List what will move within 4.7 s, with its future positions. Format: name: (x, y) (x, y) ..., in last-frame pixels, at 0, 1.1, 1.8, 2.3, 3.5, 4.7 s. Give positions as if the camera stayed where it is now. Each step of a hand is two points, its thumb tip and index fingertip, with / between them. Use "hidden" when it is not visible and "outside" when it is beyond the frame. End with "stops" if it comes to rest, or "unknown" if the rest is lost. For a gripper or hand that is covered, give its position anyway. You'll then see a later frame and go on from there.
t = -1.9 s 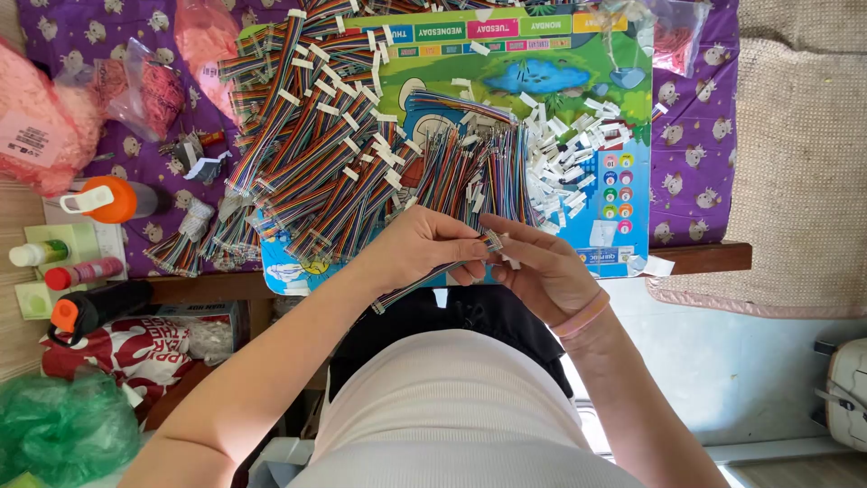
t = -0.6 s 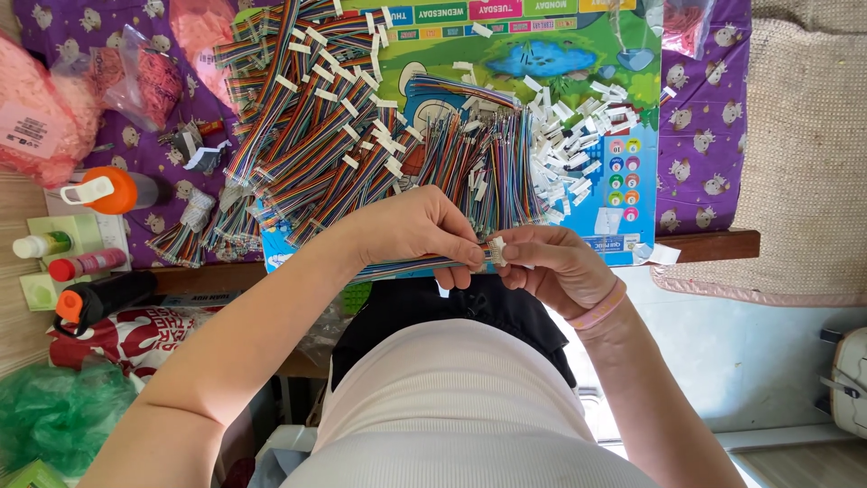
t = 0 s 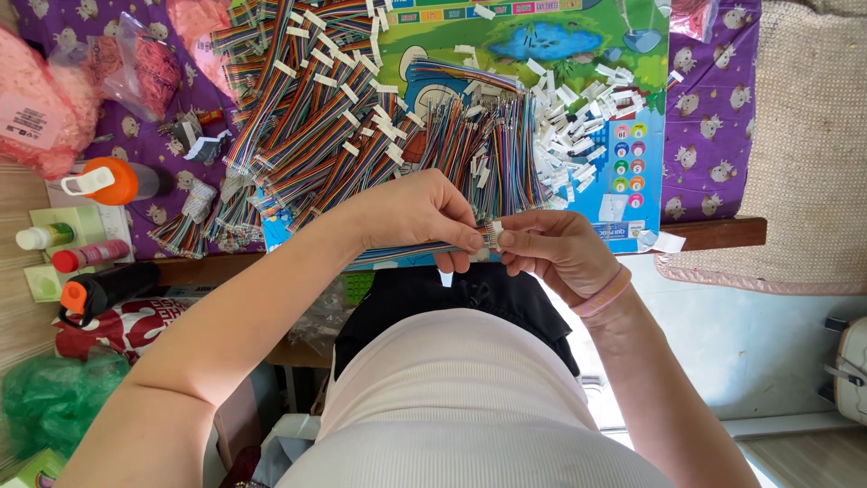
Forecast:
rainbow ribbon cable: (415, 249) (419, 262) (423, 259) (422, 261) (341, 152) hidden
rainbow ribbon cable: (466, 75) (466, 75) (466, 75) (466, 75) (468, 57) (475, 119)
white plastic connector: (496, 236) (499, 241) (490, 234) (490, 224) (390, 142) hidden
left hand: (479, 247)/(482, 253) (480, 251)/(486, 264) (472, 248)/(475, 265) (482, 238)/(483, 260) (400, 151)/(397, 127) (505, 135)/(509, 134)
right hand: (505, 237)/(494, 225) (502, 247)/(499, 238) (492, 240)/(490, 229) (491, 230)/(491, 222) (501, 81)/(513, 65) (509, 193)/(503, 197)

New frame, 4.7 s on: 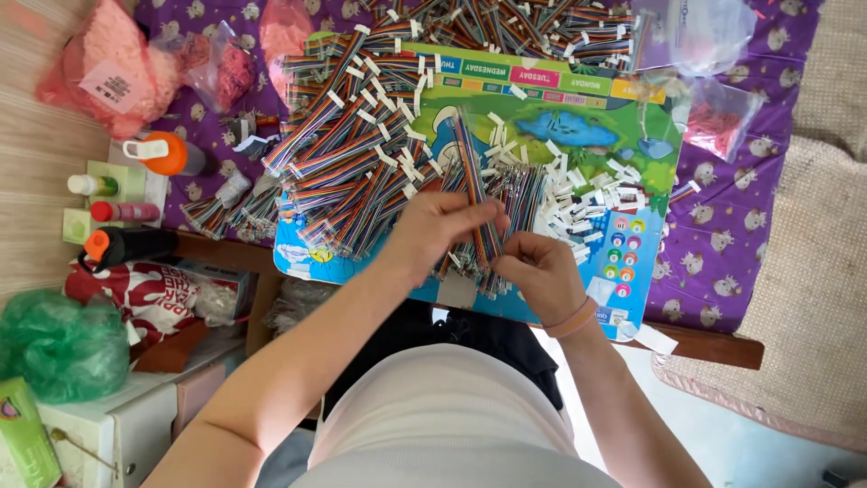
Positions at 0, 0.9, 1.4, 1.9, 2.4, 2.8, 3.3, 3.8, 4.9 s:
rainbow ribbon cable: (474, 190) (427, 279) (423, 286) (428, 260) (427, 255) (422, 262) (415, 264) (412, 272) (405, 261)
white plastic connector: hidden hidden hidden hidden hidden hidden (490, 253) (484, 271) (488, 275)
left hand: (499, 210)/(505, 209) (484, 249)/(482, 251) (481, 255)/(476, 259) (483, 232)/(488, 238) (480, 231)/(486, 234) (480, 240)/(484, 244) (478, 263)/(480, 270) (477, 282)/(478, 287) (468, 276)/(469, 282)
right hand: (500, 259)/(494, 262) (497, 209)/(489, 242) (495, 216)/(483, 253) (497, 207)/(501, 250) (499, 208)/(503, 250) (495, 215)/(492, 248) (490, 267)/(493, 226) (489, 271)/(481, 260) (501, 279)/(489, 258)

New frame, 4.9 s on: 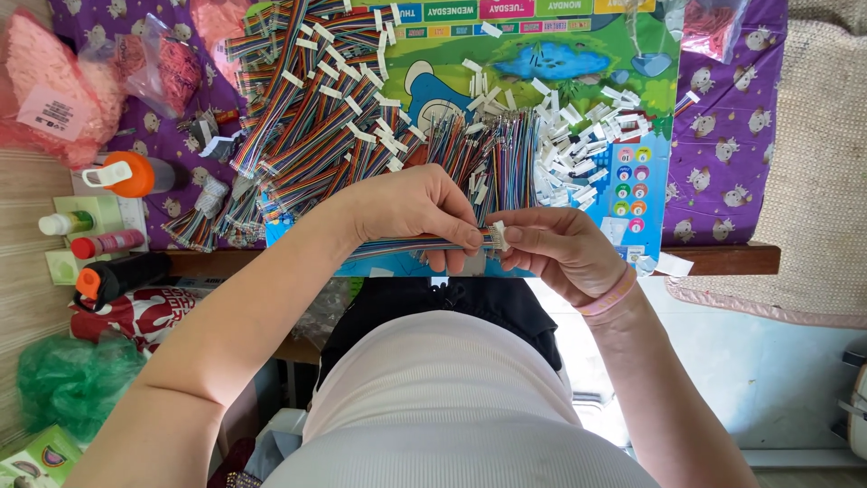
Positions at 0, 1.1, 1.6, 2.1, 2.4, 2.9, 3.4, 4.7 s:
rainbow ribbon cable: (413, 245) (414, 252) (420, 256) (414, 266) (419, 259) stops
left hand: (481, 245)/(482, 250) (476, 244)/(479, 254) (480, 241)/(482, 254) (480, 247)/(482, 263) (488, 236)/(492, 261) (474, 224)/(486, 236) stops
right hand: (513, 238)/(496, 218) (504, 240)/(496, 232) (510, 241)/(502, 234) (498, 243)/(494, 238) (507, 235)/(502, 229) stops

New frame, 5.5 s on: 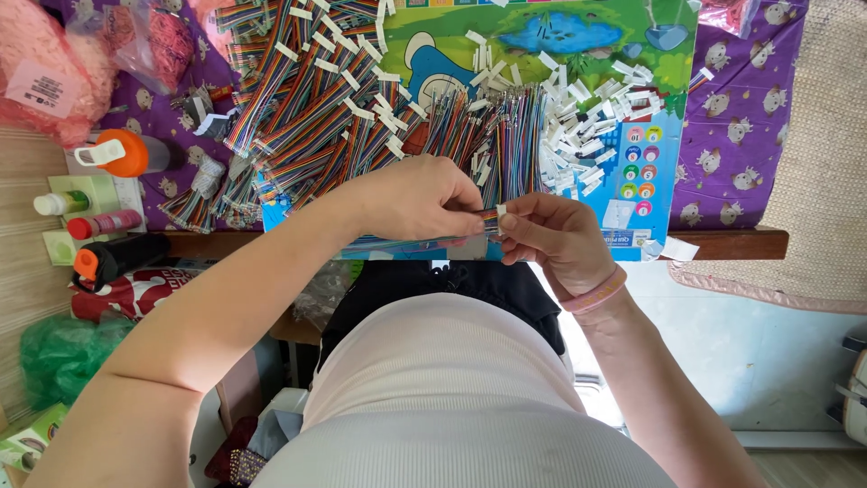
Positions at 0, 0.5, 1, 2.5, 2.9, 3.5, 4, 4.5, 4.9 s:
rainbow ribbon cable: (417, 241) (426, 232) (443, 207) (409, 192) (335, 146) hidden hidden hidden hidden
rainbow ribbon cable: hidden hidden hidden hidden hidden hidden hidden (529, 158) (532, 140)
white plastic connector: (501, 216) (500, 211) (505, 205) (475, 174) hidden hidden hidden hidden hidden
handful of white connectors: (630, 102) (630, 102) (630, 102) (630, 102) (646, 91) (610, 115) (632, 116) (593, 179) (560, 259)
left hand: (476, 223)/(472, 239) (479, 212)/(478, 241) (484, 205)/(484, 195) (464, 194)/(457, 202) (336, 134)/(328, 125) (431, 198)/(417, 188) (504, 233)/(515, 212) (506, 205)/(518, 189) (508, 222)/(510, 181)
right hand: (504, 221)/(498, 216) (501, 214)/(498, 213) (508, 209)/(504, 211) (500, 179)/(496, 173) (614, 68)/(644, 39) (568, 94)/(588, 111) (660, 86)/(650, 89) (593, 135)/(565, 141) (525, 216)/(516, 223)

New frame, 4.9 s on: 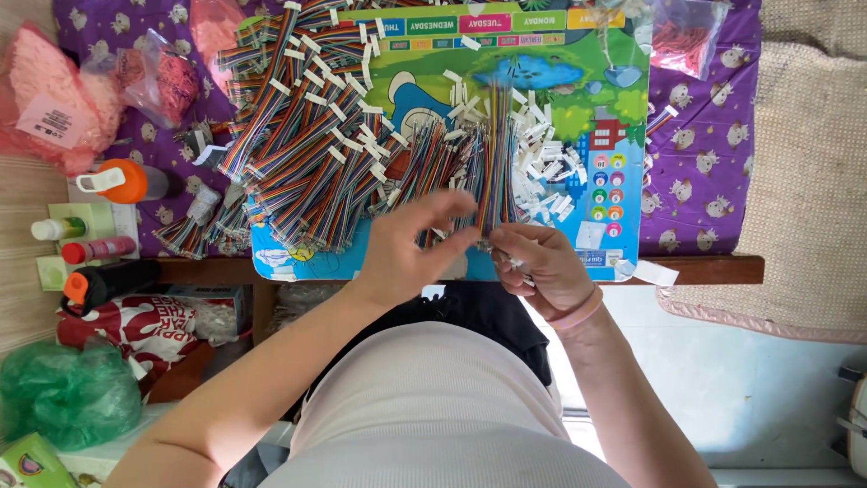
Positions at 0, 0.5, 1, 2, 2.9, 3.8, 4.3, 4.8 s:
rainbow ribbon cable: (496, 163) (450, 206) (436, 271) (413, 262) (421, 253) (404, 270) (401, 272) (387, 265)
white plastic connector: hidden hidden hidden hidden hidden (475, 214) (479, 244) (471, 239)
handful of white connectors: (522, 268) (507, 276) (503, 240) (485, 239) (494, 246) (493, 242) (488, 257) (506, 257)
left hand: (473, 234)/(473, 196) (459, 172)/(474, 179) (484, 237)/(484, 243) (466, 231)/(466, 238) (463, 219)/(465, 228) (462, 249)/(466, 253) (463, 258)/(467, 262) (455, 259)/(454, 263)
right hand: (495, 233)/(487, 240) (472, 273)/(463, 269) (487, 195)/(476, 200) (481, 192)/(473, 217) (486, 199)/(474, 213) (489, 212)/(474, 204) (468, 217)/(462, 214) (481, 243)/(469, 232)

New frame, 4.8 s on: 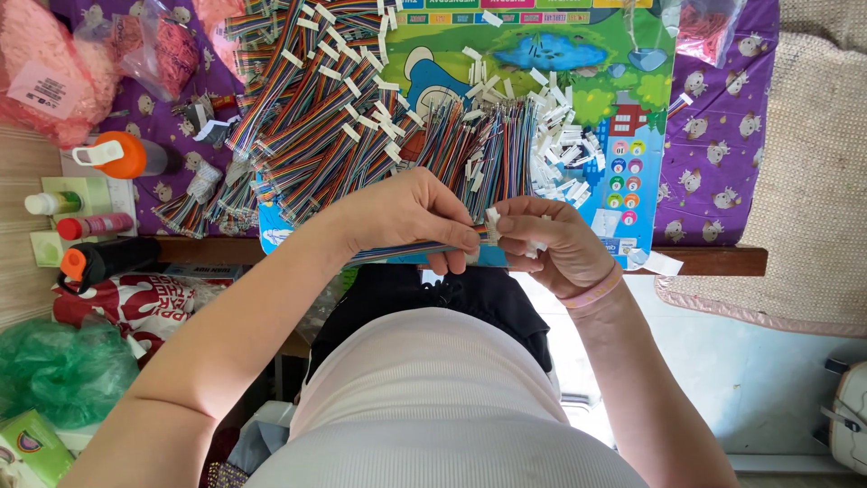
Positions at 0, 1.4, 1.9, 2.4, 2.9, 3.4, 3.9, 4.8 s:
rainbow ribbon cable: (409, 249) (406, 243) (411, 235) (417, 238) (345, 150) stops
white plastic connector: (492, 225) (483, 223) (483, 225) (483, 220) (401, 155) stops
handful of white connectors: (535, 244) (526, 226) (524, 230) (520, 226) (589, 221) (560, 253) stops
left hand: (481, 245)/(479, 249) (468, 235)/(471, 244) (461, 232)/(464, 252) (462, 220)/(463, 253) (487, 218)/(486, 193) (523, 230)/(530, 192) (519, 187)/(535, 171) (533, 217)/(536, 214)
right hand: (502, 229)/(489, 217) (484, 230)/(482, 220) (480, 232)/(481, 223) (479, 229)/(482, 222) (588, 171)/(561, 189) (534, 221)/(527, 227) (518, 233)/(520, 243) (509, 251)/(518, 264)

